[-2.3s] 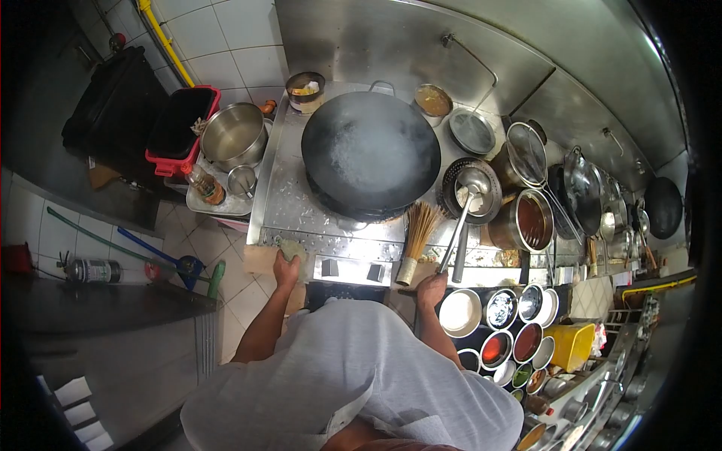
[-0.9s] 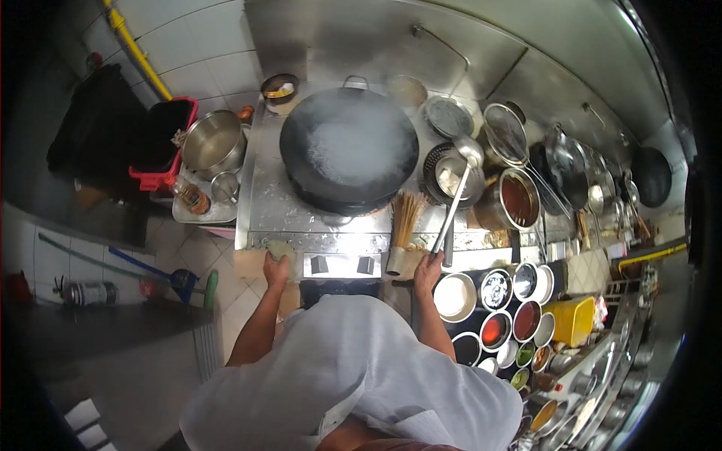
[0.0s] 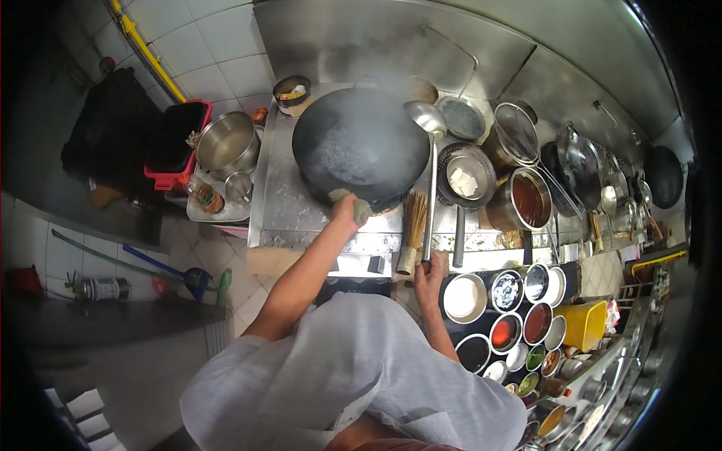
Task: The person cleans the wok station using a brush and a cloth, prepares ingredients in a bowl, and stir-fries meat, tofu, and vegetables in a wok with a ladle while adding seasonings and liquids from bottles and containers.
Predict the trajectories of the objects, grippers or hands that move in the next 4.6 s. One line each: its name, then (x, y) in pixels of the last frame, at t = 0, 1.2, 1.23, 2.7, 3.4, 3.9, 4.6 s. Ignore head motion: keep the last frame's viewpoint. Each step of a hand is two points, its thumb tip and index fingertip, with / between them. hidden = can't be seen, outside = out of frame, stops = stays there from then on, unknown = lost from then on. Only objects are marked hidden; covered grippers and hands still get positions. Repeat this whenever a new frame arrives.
large black wok: (361, 147) (418, 173) (420, 173) (454, 151) (466, 154) (474, 152) (504, 146)
long steel ladle: (432, 169) (424, 190) (426, 190) (450, 175) (455, 175) (456, 171) (468, 161)
grey-green cloth: (353, 205) (397, 231) (398, 231) (424, 187) (429, 184) (434, 175) (460, 166)
left hand: (355, 194)/(357, 196) (390, 223)/(386, 221) (390, 222)/(387, 220) (412, 179)/(401, 174) (419, 178)/(400, 168) (425, 171)/(405, 160) (445, 167)/(424, 154)
right hand: (419, 263)/(426, 253) (443, 270)/(448, 246) (444, 271)/(450, 247) (453, 255)/(457, 232) (454, 253)/(459, 229) (453, 250)/(457, 229) (452, 246)/(460, 222)

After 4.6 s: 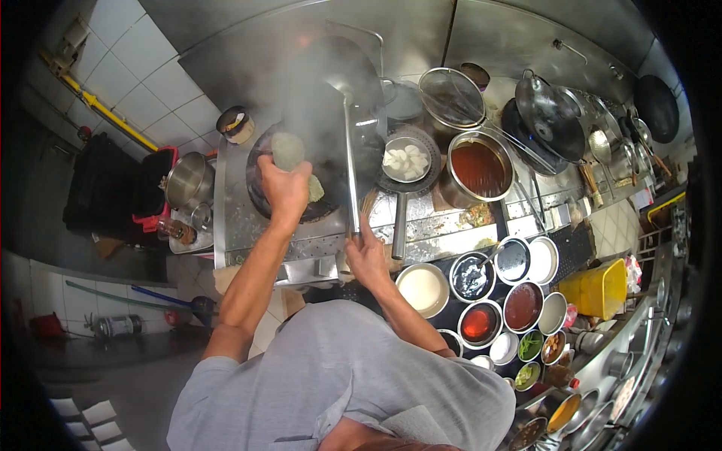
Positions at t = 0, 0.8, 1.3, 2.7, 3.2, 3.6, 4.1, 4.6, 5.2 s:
large black wok: (333, 122) (272, 188) (281, 158) stops
long steel ladle: (350, 147) (368, 161) (447, 199) (296, 178) (350, 64) (285, 178) (337, 284) outside outside
grey-green cloth: (294, 161) (241, 250) (271, 216) (250, 267) (253, 273) stops
left hand: (301, 164)/(283, 157) (244, 240)/(245, 242) (275, 207)/(275, 210) (255, 270)/(239, 265) (224, 289)/(217, 285) (233, 272)/(231, 265) (332, 353)/(337, 350) outside outside
right hand: (350, 241)/(359, 213) (355, 266)/(371, 241) (412, 271)/(433, 248) (308, 255)/(318, 225) (354, 103)/(352, 98) (293, 248)/(306, 221) (309, 370)/(333, 341) outside outside

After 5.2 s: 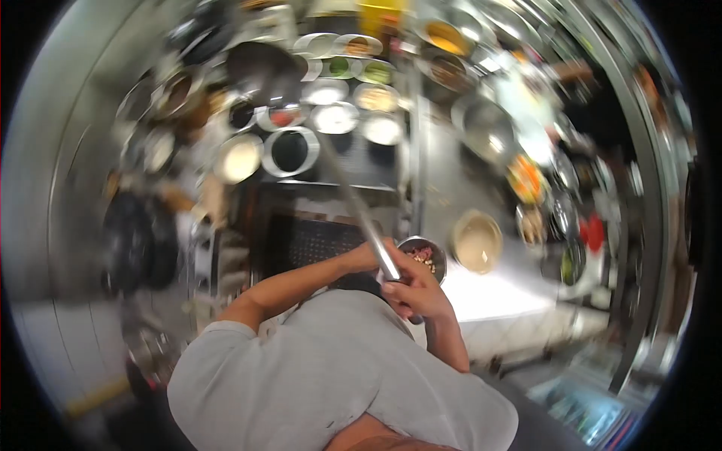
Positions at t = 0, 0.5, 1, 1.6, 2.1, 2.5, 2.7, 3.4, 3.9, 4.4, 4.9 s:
long steel ladle: (333, 169) (165, 179) (133, 184) (162, 157) (271, 138) (290, 141) (291, 139) (133, 216) (110, 234) (121, 222) (131, 223)
small steel bowl: (422, 260) (114, 243) (120, 238) (108, 245) (146, 201) (158, 210) (156, 222) (109, 246) (106, 255) (99, 264) (107, 282)
left hand: (395, 261)/(388, 260) (117, 259)/(118, 266) (126, 250)/(124, 248) (112, 256)/(113, 262) (145, 223)/(145, 228) (157, 232)/(157, 237) (156, 243)/(157, 248) (115, 259)/(117, 264) (111, 264)/(113, 269) (106, 268)/(107, 272) (115, 287)/(119, 290)
right hand: (382, 292)/(373, 245) (220, 256)/(219, 223) (163, 252)/(170, 224) (194, 230)/(203, 199) (281, 209)/(293, 176) (302, 195)/(310, 170) (307, 192)/(312, 170) (164, 241)/(163, 228) (139, 250)/(135, 234) (141, 214)/(137, 215) (151, 203)/(142, 206)

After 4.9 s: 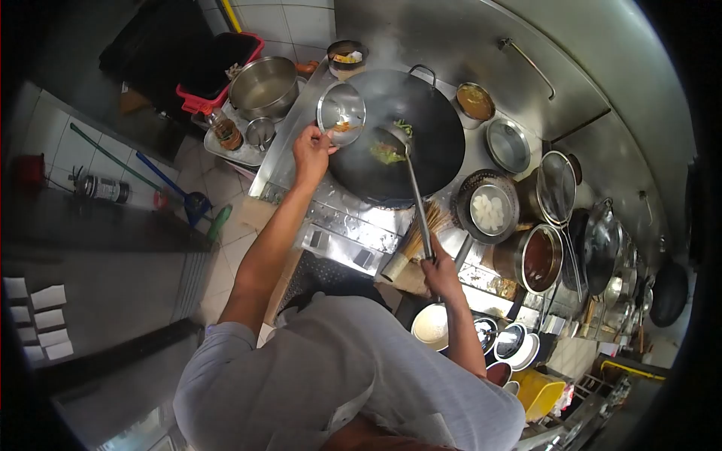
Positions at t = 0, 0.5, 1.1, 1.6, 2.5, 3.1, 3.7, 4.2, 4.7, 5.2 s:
long steel ladle: (416, 197) (394, 209) (394, 206) (379, 189) (422, 166) (412, 161) (388, 208) (391, 181) (396, 172) (420, 170)
small steel bowl: (341, 114) (317, 129) (245, 178) (202, 366) hidden hidden hidden hidden hidden hidden
left hand: (331, 132)/(325, 140) (307, 147)/(303, 153) (236, 201)/(236, 206) (216, 378)/(219, 379) (208, 339)/(208, 342) (296, 229)/(282, 215) stops
right hand: (427, 260)/(431, 228) (412, 276)/(417, 242) (414, 276)/(421, 244) (404, 228)/(410, 205) (424, 243)/(433, 214) (407, 227)/(418, 199) (401, 295)/(411, 258) (389, 257)/(405, 227) (403, 239)/(414, 209) (404, 239)/(420, 212)

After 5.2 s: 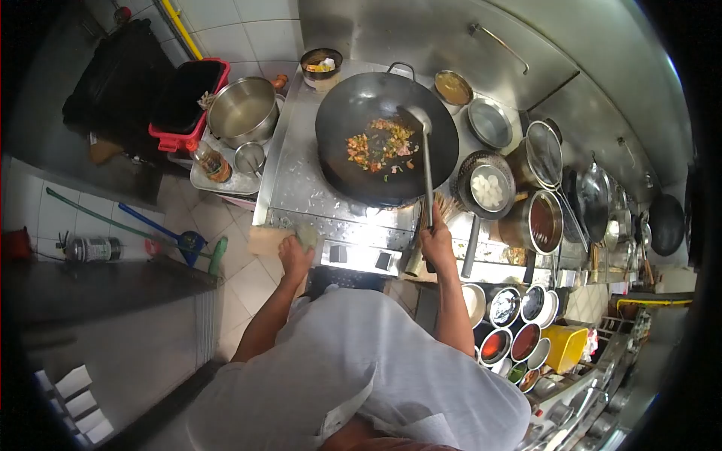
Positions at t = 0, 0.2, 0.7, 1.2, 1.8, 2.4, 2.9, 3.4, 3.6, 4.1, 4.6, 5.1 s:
long steel ladle: (428, 167) (416, 188) (415, 178) (422, 175) (414, 158) (423, 204) (431, 160) (365, 122) (278, 120) (247, 123) (263, 120) (410, 169)
grey-green cloth: (306, 237) (306, 235) (306, 234) (330, 215) (372, 198) (373, 199) (372, 198) (310, 212) (289, 228) (291, 234) (289, 237) (327, 215)
left hand: (310, 248)/(295, 238) (310, 248)/(295, 238) (310, 248)/(295, 238) (331, 207)/(332, 206) (377, 190)/(376, 193) (376, 190)/(374, 193) (378, 190)/(376, 192) (319, 215)/(307, 215) (294, 236)/(281, 227) (290, 238)/(280, 227) (293, 238)/(281, 227) (327, 209)/(329, 209)
right hand: (427, 235)/(435, 206) (432, 265)/(434, 234) (430, 244)/(434, 212) (428, 254)/(435, 226) (427, 220)/(433, 188) (451, 280)/(451, 246) (449, 224)/(450, 194) (383, 203)/(385, 171) (299, 166)/(296, 145) (258, 142)/(260, 138) (306, 153)/(299, 149) (423, 222)/(419, 199)

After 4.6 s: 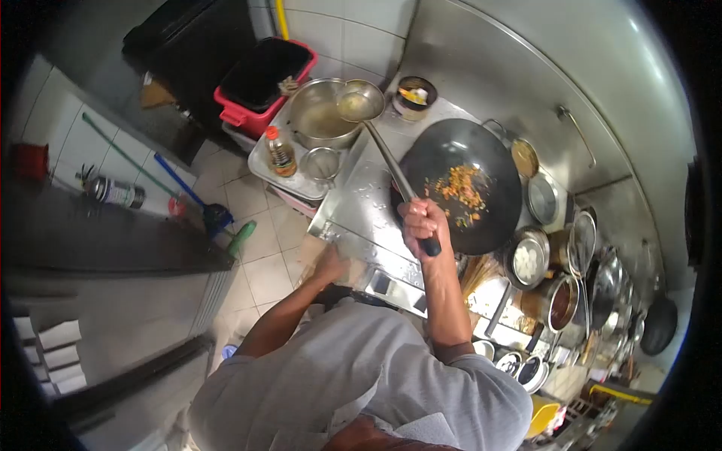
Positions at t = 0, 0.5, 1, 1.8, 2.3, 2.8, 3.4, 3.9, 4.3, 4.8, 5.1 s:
long steel ladle: (386, 152) (490, 239) (485, 243) (490, 228) (485, 259) (488, 240) (476, 189) (349, 133) (345, 134) (441, 192) (480, 230)
grey-green cloth: (343, 257) (400, 254) (443, 251) (446, 252) (446, 252) (447, 252) (344, 246) (339, 251) (340, 250) (341, 252) (349, 252)
left hand: (348, 260)/(337, 244) (397, 246)/(395, 244) (441, 239)/(437, 244) (446, 243)/(445, 245) (445, 243)/(443, 245) (447, 244)/(446, 247) (354, 258)/(339, 245) (344, 262)/(334, 249) (344, 264)/(334, 248) (342, 266)/(332, 245) (359, 257)/(352, 236)
right hand: (420, 202)/(415, 196) (486, 289)/(486, 267) (475, 311)/(487, 284) (488, 284)/(498, 257) (486, 329)/(495, 300) (479, 305)/(489, 279) (466, 270)/(475, 237) (353, 163)/(356, 151) (367, 168)/(370, 170) (456, 266)/(453, 243) (460, 292)/(474, 268)

